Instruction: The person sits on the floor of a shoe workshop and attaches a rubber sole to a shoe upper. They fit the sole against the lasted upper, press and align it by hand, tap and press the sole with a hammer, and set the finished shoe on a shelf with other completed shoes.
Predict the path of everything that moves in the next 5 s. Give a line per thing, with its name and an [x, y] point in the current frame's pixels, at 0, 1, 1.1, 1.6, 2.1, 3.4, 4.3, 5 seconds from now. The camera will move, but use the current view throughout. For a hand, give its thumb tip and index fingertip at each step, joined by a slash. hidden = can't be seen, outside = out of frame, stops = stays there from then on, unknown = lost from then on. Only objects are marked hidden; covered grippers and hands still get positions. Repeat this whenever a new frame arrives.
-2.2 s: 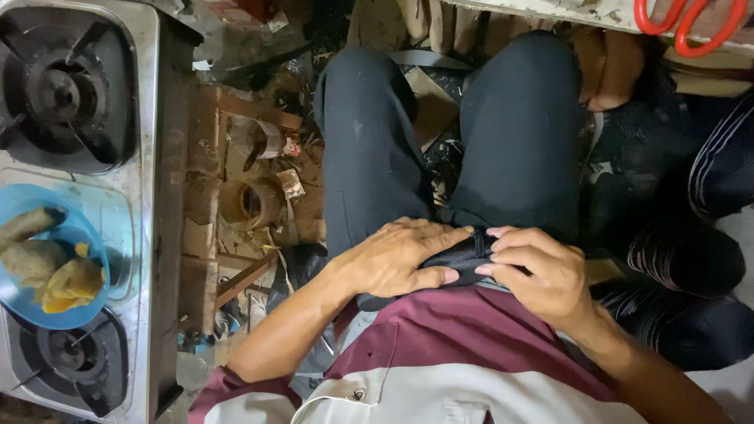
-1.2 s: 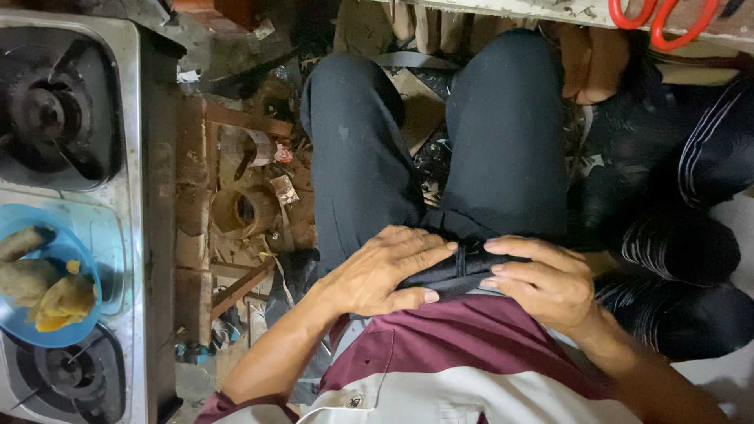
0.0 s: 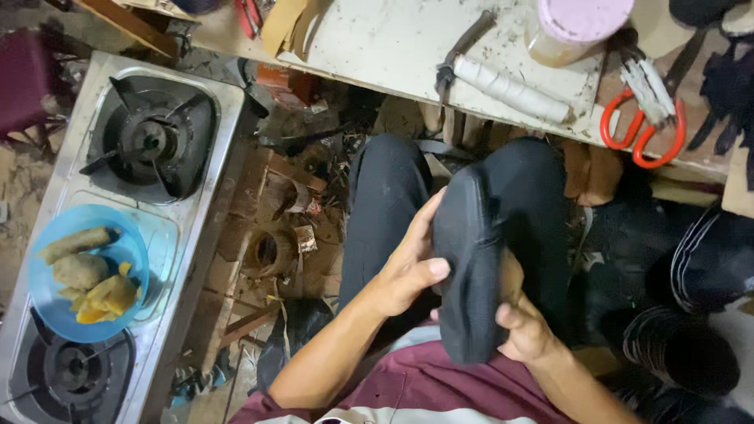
black shoe with rubber sole on a wooden last: [474, 261] [436, 308] [428, 310] [439, 306] [446, 303] [436, 334] [412, 311] [445, 315]
left hand: [452, 272]/[451, 190] [395, 326]/[387, 294] [395, 332]/[390, 295] [419, 327]/[418, 308] [414, 335]/[408, 313] [393, 369]/[378, 328] [412, 330]/[394, 273] [438, 348]/[427, 314]
right hand: [511, 313]/[475, 261] [480, 327]/[477, 301] [460, 339]/[459, 319] [447, 325]/[461, 301] [468, 337]/[470, 288] [497, 361]/[487, 319] [428, 326]/[432, 302] [450, 336]/[460, 309]

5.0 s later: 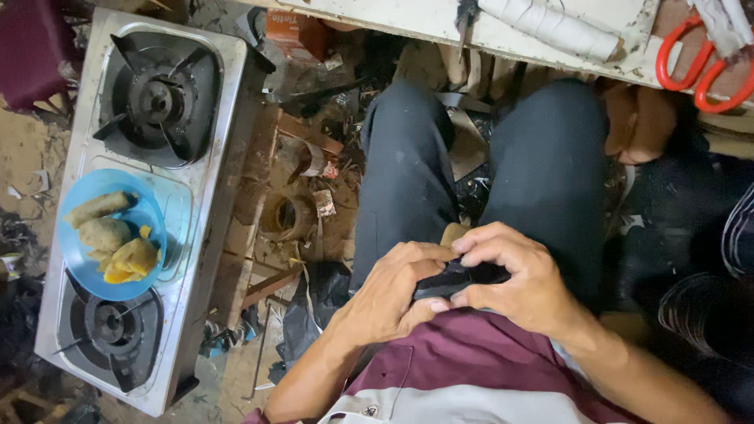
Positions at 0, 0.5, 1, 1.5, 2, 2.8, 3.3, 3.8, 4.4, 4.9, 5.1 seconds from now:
black shoe with rubber sole on a wooden last: [457, 273] [439, 265] [473, 231] [479, 176] [476, 129] [500, 157] [522, 275] [521, 216] [476, 174] [469, 155] [466, 147]
hammer with white wrapped handle: [524, 16] [524, 16] [543, 26] [577, 193] [581, 134] [612, 215] [677, 306] [621, 337] [561, 286] [553, 206] [551, 190]
left hand: [447, 307]/[436, 271] [419, 200]/[421, 186] [476, 137]/[481, 137] [502, 95]/[488, 109] [526, 76]/[492, 77] [519, 172]/[521, 107] [536, 324]/[583, 213] [488, 239]/[521, 221] [463, 180]/[492, 182] [460, 162]/[475, 153] [459, 158]/[477, 149]
right hand: [463, 296]/[474, 267] [571, 118]/[589, 87] [548, 52]/outside [545, 167]/[536, 153] [538, 113]/[533, 113] [567, 183]/[569, 156] [619, 298]/[614, 254] [569, 317]/[615, 269] [510, 265]/[516, 243] [517, 190]/[519, 181] [517, 180]/[519, 173]

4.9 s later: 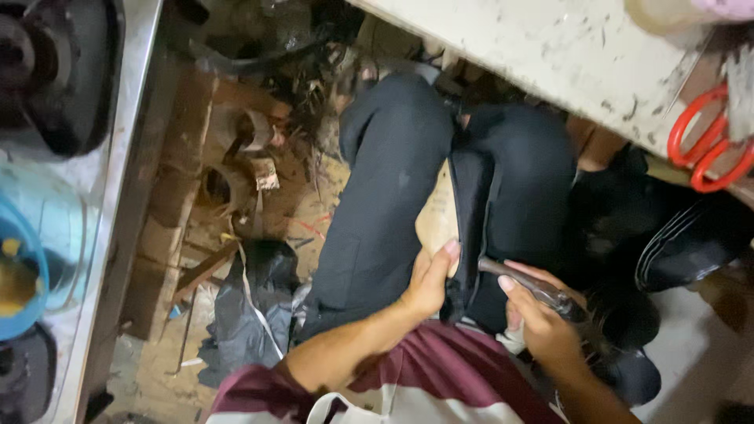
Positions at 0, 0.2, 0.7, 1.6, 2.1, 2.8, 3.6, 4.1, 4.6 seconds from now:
black shoe with rubber sole on a wooden last: [459, 230] [456, 216] [461, 211] [467, 227] [465, 231] [474, 285] [474, 250] [476, 244] [479, 244]
hammer with white wrapped handle: [536, 304] [534, 278] [537, 269] [547, 257] [539, 318] [560, 329] [567, 285] [584, 256] [598, 234]
left hand: [450, 243]/[464, 224] [449, 232]/[465, 216] [449, 224]/[474, 222] [452, 234]/[478, 233] [454, 240]/[476, 230] [504, 223]/[496, 204] [499, 203]/[495, 190] [505, 186]/[499, 181] [511, 188]/[502, 184]
right hand: [505, 284]/[506, 267] [504, 265]/[505, 251] [507, 261]/[506, 249] [530, 233]/[533, 254] [497, 304]/[497, 285] [522, 314]/[518, 289] [539, 277]/[529, 258] [554, 245]/[541, 227] [567, 219]/[545, 206]

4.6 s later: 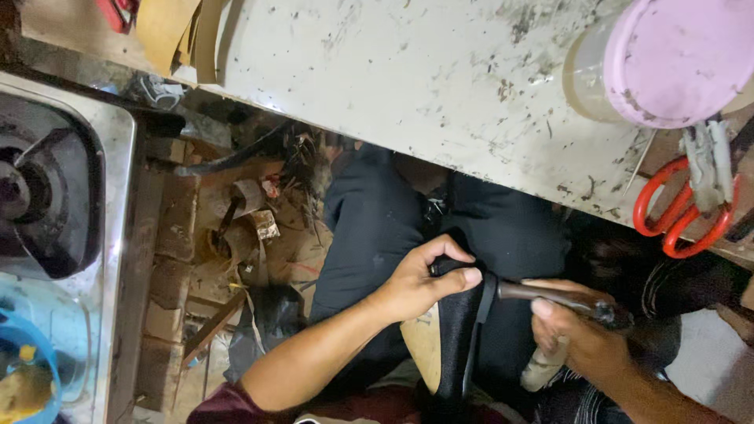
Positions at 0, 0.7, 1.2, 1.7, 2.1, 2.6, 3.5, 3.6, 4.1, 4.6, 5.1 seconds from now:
black shoe with rubber sole on a wooden last: [448, 336] outside outside outside [436, 364] [441, 316] [428, 307] [429, 314] [432, 313] [446, 391] [437, 344]
hammer with white wrapped handle: [565, 320] outside outside outside outside [542, 388] [517, 354] [520, 355] [522, 390] outside [503, 413]
left hand: [475, 278]/[468, 269] outside outside outside [425, 381]/[444, 353] [439, 345]/[442, 306] [424, 345]/[432, 309] [424, 352]/[431, 313] [433, 355]/[429, 311] outside/[431, 364] [373, 365]/[372, 315]
right hand: [533, 306]/[514, 287] outside/[539, 415] outside outside outside/[508, 413] [503, 382]/[493, 358] [485, 342]/[480, 334] [484, 331]/[487, 347] [478, 380]/[473, 356] outside/[505, 407] outside/[488, 401]

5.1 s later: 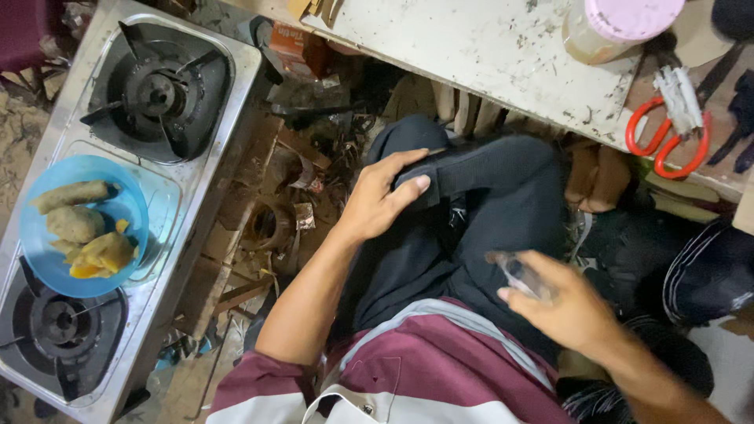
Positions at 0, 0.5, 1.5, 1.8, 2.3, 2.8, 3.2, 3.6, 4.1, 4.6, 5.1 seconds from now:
black shoe with rubber sole on a wooden last: [471, 171] [482, 176] [489, 171] [492, 170] [498, 169] [504, 168] [504, 170] [493, 175] [487, 172] [483, 155] [477, 155]
hammer with white wrapped handle: [524, 279] [497, 215] [662, 271] [533, 223] [636, 258] [587, 223] [635, 223] [562, 216] [501, 206] [657, 313] [476, 195]
left hand: [421, 184]/[421, 155] [426, 170]/[428, 155] [439, 157]/[437, 143] [454, 186]/[452, 141] [474, 172]/[509, 126] [479, 182]/[512, 128] [474, 175]/[514, 131] [457, 215]/[458, 139] [447, 204]/[428, 149] [438, 182]/[426, 131] [432, 184]/[418, 137]
right hand: [504, 294]/[510, 274] [487, 227]/[492, 205] [602, 281]/[583, 269] [519, 245]/[533, 243] [554, 258]/[569, 246] [574, 254]/[580, 244] [610, 254]/[610, 241] [548, 242]/[561, 240] [492, 230]/[507, 217] [553, 277]/[535, 240] [492, 223]/[497, 215]

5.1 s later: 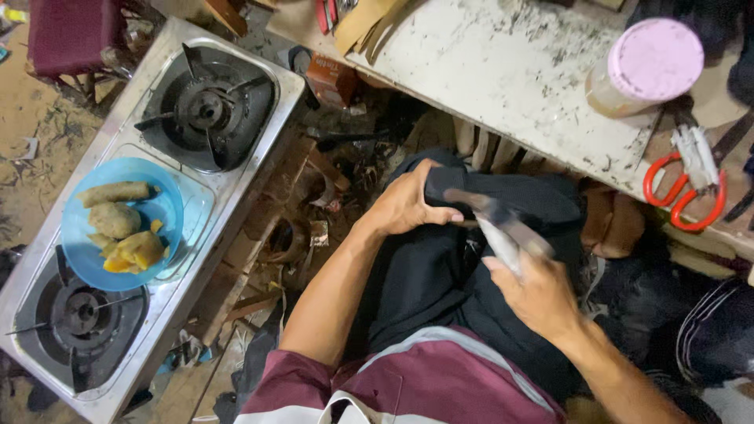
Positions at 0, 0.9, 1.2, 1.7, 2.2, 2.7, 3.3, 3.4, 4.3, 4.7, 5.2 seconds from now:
black shoe with rubber sole on a wooden last: [501, 198] [514, 211] [516, 204] [511, 202] [460, 229] [447, 313] [465, 296] stops
hammer with white wrapped handle: [498, 236] [580, 271] [701, 300] [749, 322] [627, 218] [547, 111] [562, 138] stops
left hand: [456, 221]/[445, 175] [460, 232]/[455, 171] [516, 240]/[546, 175] [514, 229]/[532, 176] [449, 234]/[461, 202] [429, 284]/[450, 261] [456, 279]/[464, 253] [459, 279]/[467, 251] [456, 279]/[458, 243] stops
right hand: [513, 264]/[518, 256] [560, 299]/[574, 296] [646, 319]/[664, 299] [655, 317]/[665, 292] [606, 244]/[644, 207] [553, 144]/[563, 111] [499, 336]/[497, 309] [502, 337]/[499, 311] [500, 322]/[498, 296] [497, 311]/[498, 294] [501, 352]/[500, 321]

